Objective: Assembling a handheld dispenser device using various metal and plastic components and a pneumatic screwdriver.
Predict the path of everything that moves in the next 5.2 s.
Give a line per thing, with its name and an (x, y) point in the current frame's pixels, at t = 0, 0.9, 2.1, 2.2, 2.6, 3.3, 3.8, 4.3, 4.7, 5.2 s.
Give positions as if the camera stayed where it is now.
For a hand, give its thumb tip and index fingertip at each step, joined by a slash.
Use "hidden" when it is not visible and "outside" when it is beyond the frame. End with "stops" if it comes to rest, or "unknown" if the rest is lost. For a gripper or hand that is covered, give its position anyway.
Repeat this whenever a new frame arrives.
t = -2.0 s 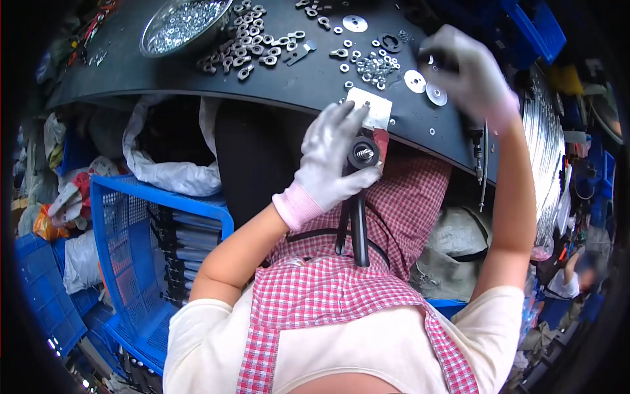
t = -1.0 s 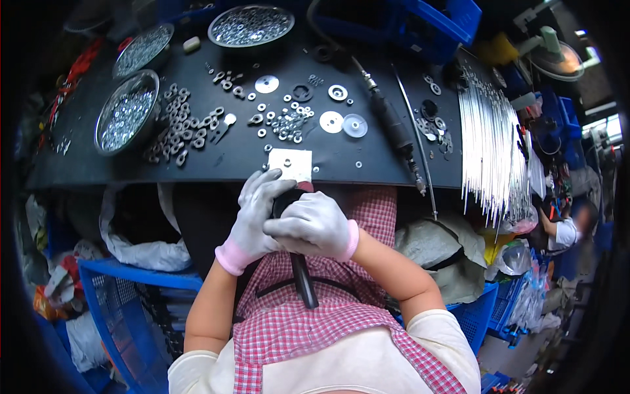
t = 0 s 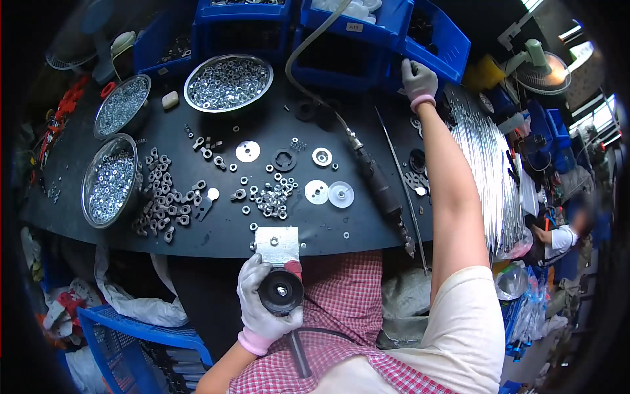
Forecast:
black plastic cup housing: (281, 292) (276, 290) (278, 292) (280, 292) (276, 293) (278, 289) (278, 290) (278, 286) (282, 279) (281, 278)
black dispenser handle with trigger: (297, 353) (299, 350) (301, 351) (302, 351) (302, 349) (305, 346) (304, 348) (303, 347) (303, 341) (301, 340)
handful of black plastic discs: hidden hidden hidden hidden hidden hidden hidden (423, 110) (372, 98) (377, 149)
left hand: (292, 301)/(267, 271) (289, 299)/(263, 270) (298, 300)/(264, 270) (303, 304)/(264, 270) (312, 315)/(260, 273) (313, 316)/(258, 272) (312, 312)/(261, 270) (294, 292)/(264, 265) (295, 285)/(264, 259) (293, 286)/(265, 259)
right hand: (406, 64)/(408, 71) (420, 66)/(415, 59) (401, 43)/(403, 32) (406, 44)/(407, 34) (419, 37)/(420, 31) (412, 37)/(415, 33) (422, 32)/(427, 29) (425, 85)/(423, 85) (362, 104)/(373, 88) (341, 308)/(324, 287)

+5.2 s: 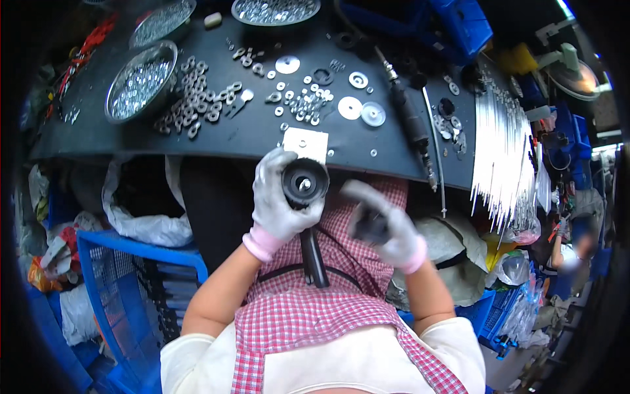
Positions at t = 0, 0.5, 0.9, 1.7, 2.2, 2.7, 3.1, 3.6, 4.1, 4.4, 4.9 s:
black dispenser handle with trigger: (313, 256) (296, 260) (298, 262) (312, 262) (316, 260) (311, 260) (310, 259) (313, 257) (323, 246) (323, 249) (311, 257)
black plastic disc with holes: (371, 227) (358, 210) (377, 145) (312, 175) (315, 177) (305, 181) (299, 186) (303, 180) (306, 182) stops
left hand: (315, 196)/(294, 157) (322, 198)/(303, 154) (323, 201)/(304, 154) (332, 197)/(307, 152) (336, 195)/(309, 150) (334, 195)/(307, 152) (335, 195)/(303, 151) (338, 194)/(304, 150) (331, 193)/(300, 149) (294, 203)/(291, 185) (301, 202)/(301, 202)
right hand: (364, 221)/(353, 189) (350, 221)/(349, 175) (381, 141)/(383, 128) (323, 201)/(315, 157) (339, 187)/(333, 170) (336, 188)/(316, 162) (329, 185)/(302, 167) (327, 182)/(314, 164) (334, 176)/(323, 166) (337, 205)/(338, 179) (290, 223)/(284, 221)

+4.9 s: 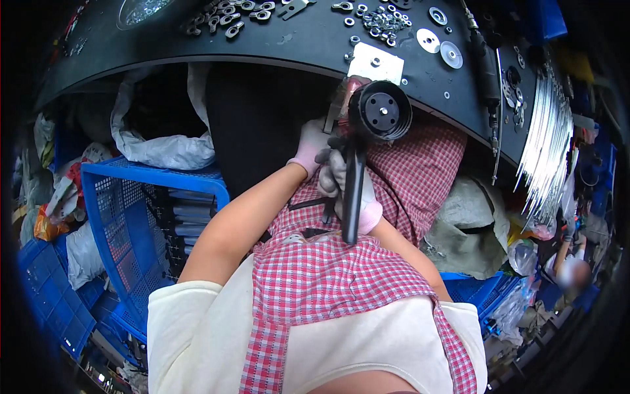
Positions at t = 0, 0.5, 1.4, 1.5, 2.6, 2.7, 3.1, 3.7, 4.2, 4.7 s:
black dispenser handle with trigger: (352, 197) (350, 195) (349, 202) (349, 202) (368, 216) (369, 216) (371, 207) (365, 200) (360, 204) (355, 204)
black pneumatic screwdriver: (488, 77) (488, 77) (488, 77) (485, 67) (501, 168) (504, 166) (456, 90) (473, 88) (468, 81) (475, 77)
left hand: (340, 132)/(339, 132) (339, 132)/(336, 133) (310, 129)/(298, 104) (337, 139)/(314, 90) (403, 151)/(387, 85) (402, 151)/(388, 85) (406, 143)/(383, 79) (400, 130)/(380, 78) stops
right hand: (336, 154)/(327, 152) (340, 147)/(328, 152) (478, 94)/(495, 90) (473, 74)/(495, 71) (559, 202)/(558, 155) (561, 201)/(560, 154) (527, 78)/(508, 27) (508, 70)/outside (512, 70)/(472, 11) (510, 70)/(473, 11)

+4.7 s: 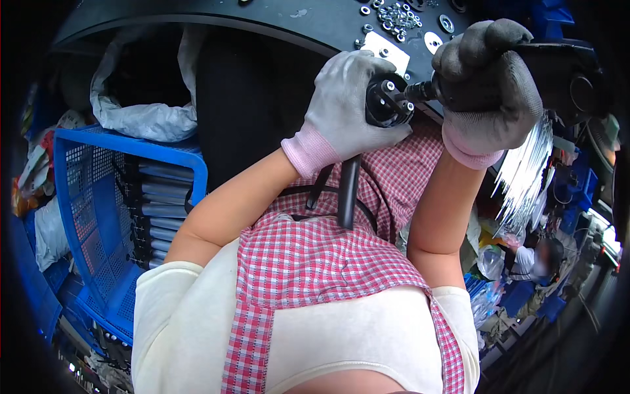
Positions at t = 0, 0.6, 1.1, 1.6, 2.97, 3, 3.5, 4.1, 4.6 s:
black dispenser handle with trigger: (348, 190) (345, 183) (378, 183) stops
black pneumatic screwdriver: (507, 81) (551, 108) (487, 66) (479, 70) stops
small metal nut: hidden hidden hidden hidden hidden hidden (409, 51) (412, 93) (405, 91)
left hand: (392, 125)/(386, 72) (392, 122)/(377, 66) (311, 101)/(303, 79) (326, 113)/(328, 105) (309, 70)/(309, 47) (321, 58)/(324, 35) (395, 53)/(399, 37) (396, 108)/(408, 81) (392, 99)/(394, 85)
right hand: (523, 83)/(502, 27) (553, 98)/(539, 49) (472, 59)/(491, 63) (394, 129)/(393, 105) (426, 77)/(422, 68) (421, 63)/(417, 55) (449, 81)/(442, 65) (421, 102)/(430, 90) (414, 100)/(414, 83)

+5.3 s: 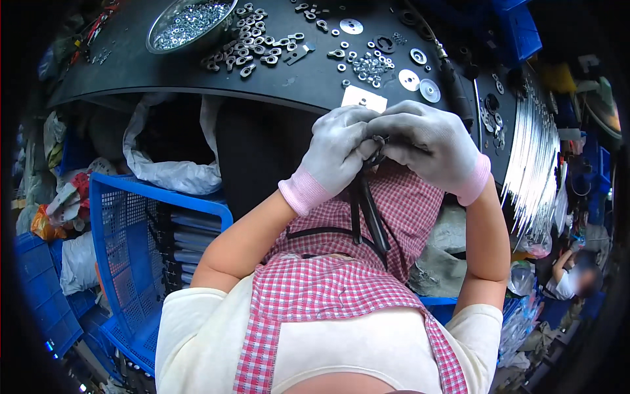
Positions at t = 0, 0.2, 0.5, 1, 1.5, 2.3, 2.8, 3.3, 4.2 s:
cupped metal washer disc: (418, 56) (418, 56) (414, 56) (411, 75) (408, 102) (370, 149) (385, 152) (385, 153) (380, 146)
left hand: (373, 144)/(372, 137) (379, 154)/(372, 124) (377, 144)/(375, 102) (384, 144)/(357, 91) (361, 131)/(336, 79) (381, 161)/(384, 139) (391, 162)/(395, 139) (388, 163)/(396, 140) (377, 154)/(387, 133)
right hand: (384, 152)/(386, 126) (429, 103)/(429, 97) (416, 62)/(416, 53) (422, 77)/(416, 68) (418, 109)/(414, 94) (480, 12)/(473, 5) outside outside outside

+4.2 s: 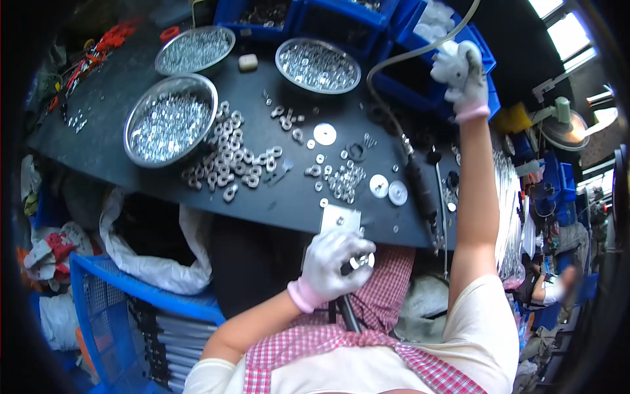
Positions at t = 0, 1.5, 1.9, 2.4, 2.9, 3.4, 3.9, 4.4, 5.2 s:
cupped metal washer disc: (361, 261) (365, 245) (358, 250) hidden hidden hidden hidden hidden hidden
handful of white plastic discs: (449, 67) (380, 161) stops
white plastic disc: hidden (406, 114) (364, 240) (360, 255) stops
left hand: (358, 267)/(367, 250) (368, 254)/(363, 238) (371, 265)/(364, 221) (371, 275)/(366, 241) (378, 273)/(366, 238) (382, 275)/(364, 229) (381, 276)/(366, 228) (370, 273)/(360, 223) (358, 264)/(359, 241)
right hand: (462, 50)/(451, 49) (401, 116)/(407, 112) (378, 253)/(382, 248) (391, 248)/(387, 241) (353, 191)/(360, 176) (378, 258)/(370, 244) (371, 262)/(380, 245) (373, 262)/(370, 240) (370, 262)/(368, 243)

